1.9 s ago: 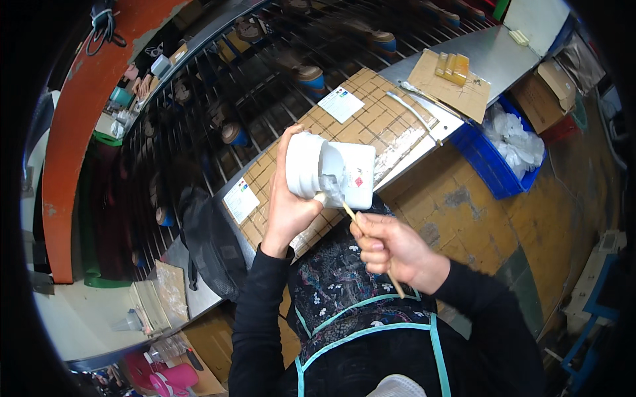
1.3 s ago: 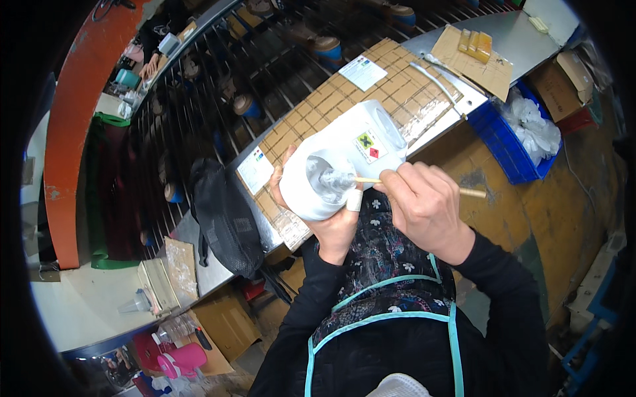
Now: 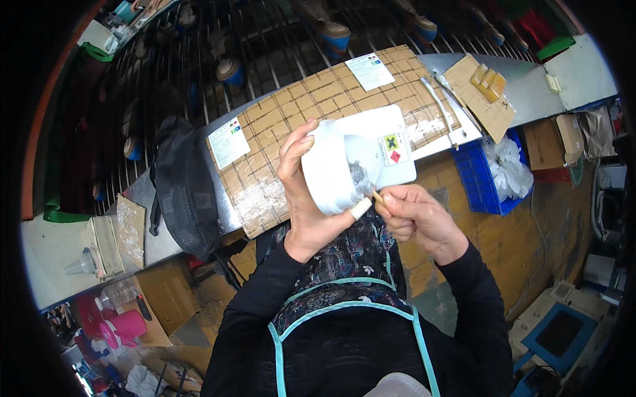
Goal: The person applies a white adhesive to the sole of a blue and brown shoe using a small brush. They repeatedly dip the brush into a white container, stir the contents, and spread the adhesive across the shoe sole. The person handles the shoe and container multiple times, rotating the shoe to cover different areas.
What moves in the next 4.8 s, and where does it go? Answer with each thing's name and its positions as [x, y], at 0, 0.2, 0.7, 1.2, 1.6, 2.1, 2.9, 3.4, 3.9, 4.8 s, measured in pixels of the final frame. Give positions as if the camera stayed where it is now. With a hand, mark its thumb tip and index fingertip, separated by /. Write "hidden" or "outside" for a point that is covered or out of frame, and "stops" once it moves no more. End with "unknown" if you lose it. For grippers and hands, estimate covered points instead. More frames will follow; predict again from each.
white plastic glue container: [356, 161] [344, 155] [351, 151] [347, 167] [372, 153] [375, 145] [341, 76] [329, 120] stops
wooden stick with gray swab tip: [378, 198] [364, 194] [361, 204] [411, 174] [400, 164] [443, 120] [512, 85] [489, 93] [490, 101] [483, 103]
left hand: [369, 193]/[304, 139] [366, 189]/[285, 144] [361, 180]/[279, 161] [363, 187]/[289, 158] [374, 182]/[333, 142] [376, 177]/[340, 122] [350, 95]/[266, 87] [343, 178]/[279, 149] [322, 210]/[268, 164] [312, 196]/[271, 155]
right hand: [384, 194]/[388, 219] [368, 194]/[369, 211] [356, 204]/[351, 223] [379, 175]/[388, 161] [379, 156]/[387, 152] [406, 119]/[404, 134] [498, 83]/[499, 94] [481, 95]/[485, 104] [481, 111]/[485, 109] [482, 107]/[486, 101]

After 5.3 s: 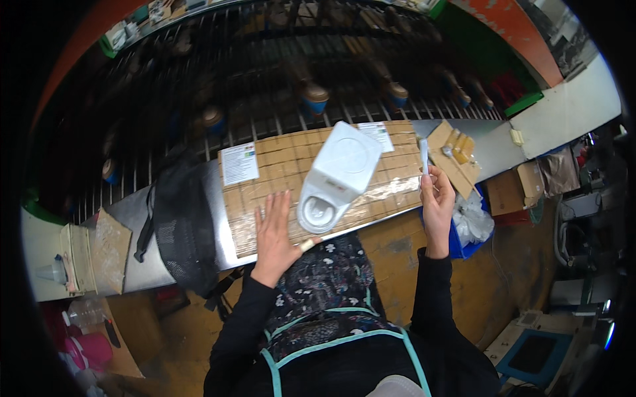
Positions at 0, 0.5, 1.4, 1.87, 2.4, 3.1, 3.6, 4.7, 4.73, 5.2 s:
white plastic glue container: [338, 176] [338, 177] [351, 155] stops
white toothbrush: [425, 167] [354, 134] [368, 160] [432, 127] [312, 64] [325, 49] [400, 198] [378, 196] [378, 196] [386, 186]
brown sandal on blue last, marked 41: [311, 89] [311, 89] [311, 89] [311, 89] [311, 89] [287, 108] [205, 244] [193, 219] [194, 220] [291, 224]
left hand: [320, 239]/[285, 193] [258, 212]/[267, 206] [316, 209]/[310, 204] [249, 140]/[230, 123] [276, 158]/[259, 149] [259, 145]/[282, 132] [187, 321]/[155, 203] [220, 248]/[156, 194] [215, 247]/[162, 194] [300, 212]/[258, 192]
right hand: [426, 173]/[422, 173] [345, 184]/[359, 129] [345, 186]/[363, 179] [433, 142]/[419, 147] [301, 83]/[326, 78] [316, 89]/[330, 81] [401, 206]/[404, 206] [387, 195]/[389, 201] [387, 196]/[388, 203] [394, 194]/[400, 186]

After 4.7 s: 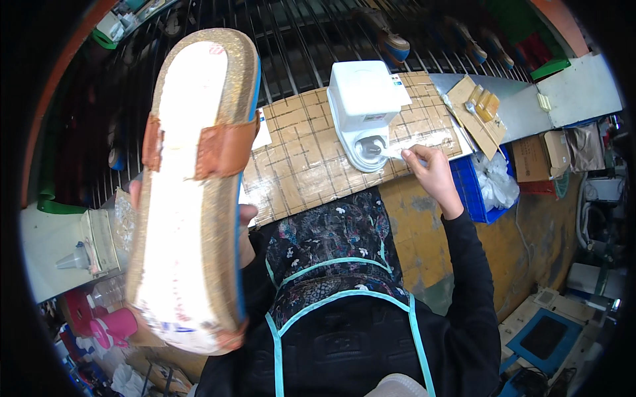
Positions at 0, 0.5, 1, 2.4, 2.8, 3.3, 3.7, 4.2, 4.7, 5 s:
white toothbrush: [395, 153] [398, 141] [321, 153] [336, 166] [326, 132] [333, 162] [341, 177] [356, 123] [344, 179] [345, 165]
brown sandal on blue last, marked 41: [194, 189] [296, 186] [292, 192] [273, 175] [275, 181] [272, 169] [278, 155] [281, 148] stops
left hand: [213, 214]/[163, 168] [307, 171]/[257, 153] [282, 185]/[246, 149] [270, 165]/[239, 152] [281, 170]/[261, 173] [280, 160]/[248, 153] [280, 136]/[254, 129] [281, 130]/[260, 117] [287, 139]/[260, 115] [285, 135]/[260, 111]
right hand: [405, 154]/[406, 161] [409, 152]/[414, 142] [331, 162]/[332, 147] [341, 169]/[342, 153] [339, 143]/[344, 126] [341, 169]/[345, 152] [343, 184]/[351, 167] [360, 142]/[368, 126] [349, 184]/[351, 170] [352, 172]/[356, 158]

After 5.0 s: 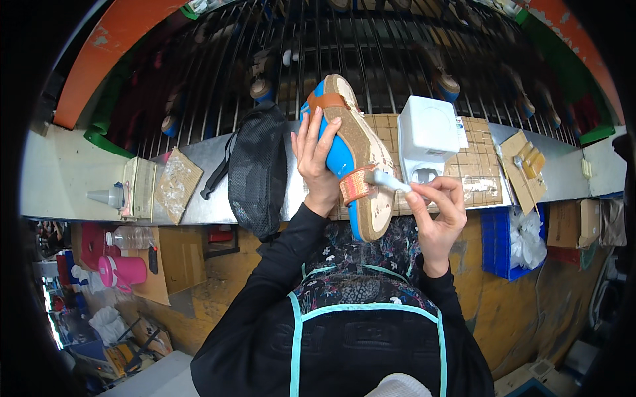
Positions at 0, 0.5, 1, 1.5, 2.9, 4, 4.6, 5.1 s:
white toothbrush: [402, 187] [413, 197] [411, 211] [397, 223] [441, 183] [389, 169] [377, 147] [387, 126]
brown sandal on blue last, marked 41: [352, 157] [360, 151] [376, 143] [369, 151] [286, 191] [357, 182] [344, 182] [348, 181]
left hand: [356, 148]/[341, 120] [372, 146]/[343, 111] [382, 140]/[349, 99] [382, 144]/[367, 100] [227, 166]/[315, 136] [330, 185]/[354, 160] [328, 191]/[342, 159] [325, 185]/[351, 160]
right hand: [407, 194]/[414, 182] [410, 211]/[421, 201] [412, 214]/[427, 205] [412, 223]/[420, 217] [448, 188]/[451, 186] [393, 181]/[400, 167] [384, 159]/[391, 148] [393, 140]/[401, 126]

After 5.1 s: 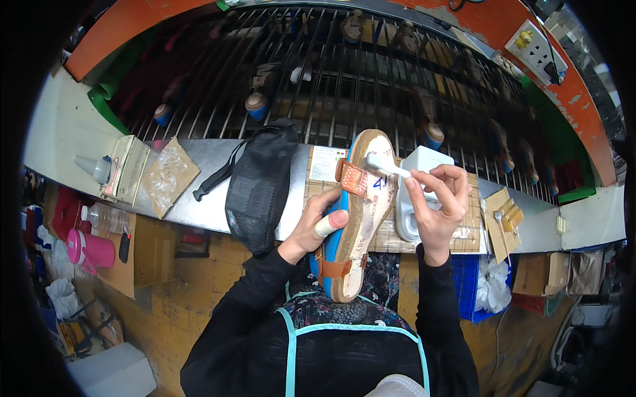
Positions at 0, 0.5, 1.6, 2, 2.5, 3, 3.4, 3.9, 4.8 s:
white toothbrush: [401, 172] [404, 192] [385, 241] [398, 208] [378, 245] [383, 268] [382, 251] [369, 279] [391, 228]
brown sandal on blue last, marked 41: [356, 214] [362, 221] [361, 205] [354, 215] [335, 202] [343, 206] [360, 211] [370, 215] [375, 214]
left hand: [341, 216]/[356, 194] [350, 202]/[366, 195] [343, 159]/[367, 158] [326, 163]/[360, 158] [310, 161]/[340, 157] [323, 149]/[351, 146] [346, 155]/[369, 157] [346, 159]/[385, 165] [342, 171]/[371, 151]
right hand: [404, 186]/[414, 174] [408, 201]/[417, 186] [390, 247]/[398, 237] [403, 218]/[411, 208] [384, 254]/[394, 245] [381, 272]/[395, 259] [384, 265]/[396, 255] [374, 281]/[382, 271] [396, 237]/[406, 229]

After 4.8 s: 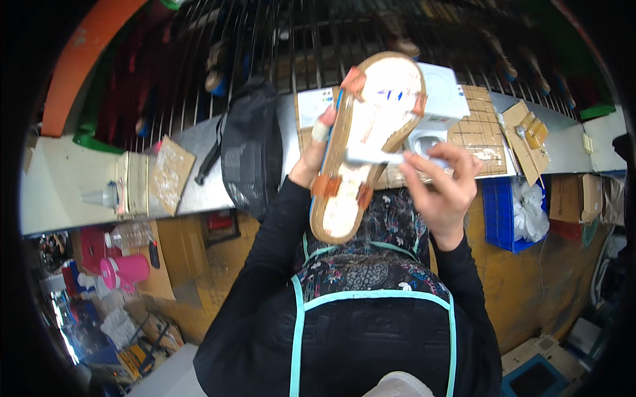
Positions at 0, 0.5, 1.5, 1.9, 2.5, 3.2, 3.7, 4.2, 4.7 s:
white toothbrush: [392, 158] [443, 133] [453, 28] [451, 1] [463, 164] [447, 159] [458, 146] [405, 138] [410, 94]
brown sandal on blue last, marked 41: [364, 144] [342, 116] [295, 56] [284, 51] stops
brown sandal on blue last, marked 40: [402, 43] [402, 43] [394, 38] [402, 20] [297, 103] [229, 154] [366, 158] [360, 165] [352, 162]
left hand: [317, 108]/[352, 80] [303, 97]/[358, 85] [266, 79]/[292, 83] [333, 52]/[360, 61] [291, 140]/[294, 89] [275, 149]/[211, 131] [369, 143]/[360, 126] [360, 161]/[345, 154] [352, 157]/[328, 150]
right hand: [401, 168]/[409, 155] [443, 142]/[449, 132] [392, 54]/[401, 48] [439, 11]/[438, 18] [466, 172]/[467, 168] [454, 160]/[455, 167] [469, 160]/[476, 153] [413, 148]/[416, 136] [418, 107]/[427, 91]

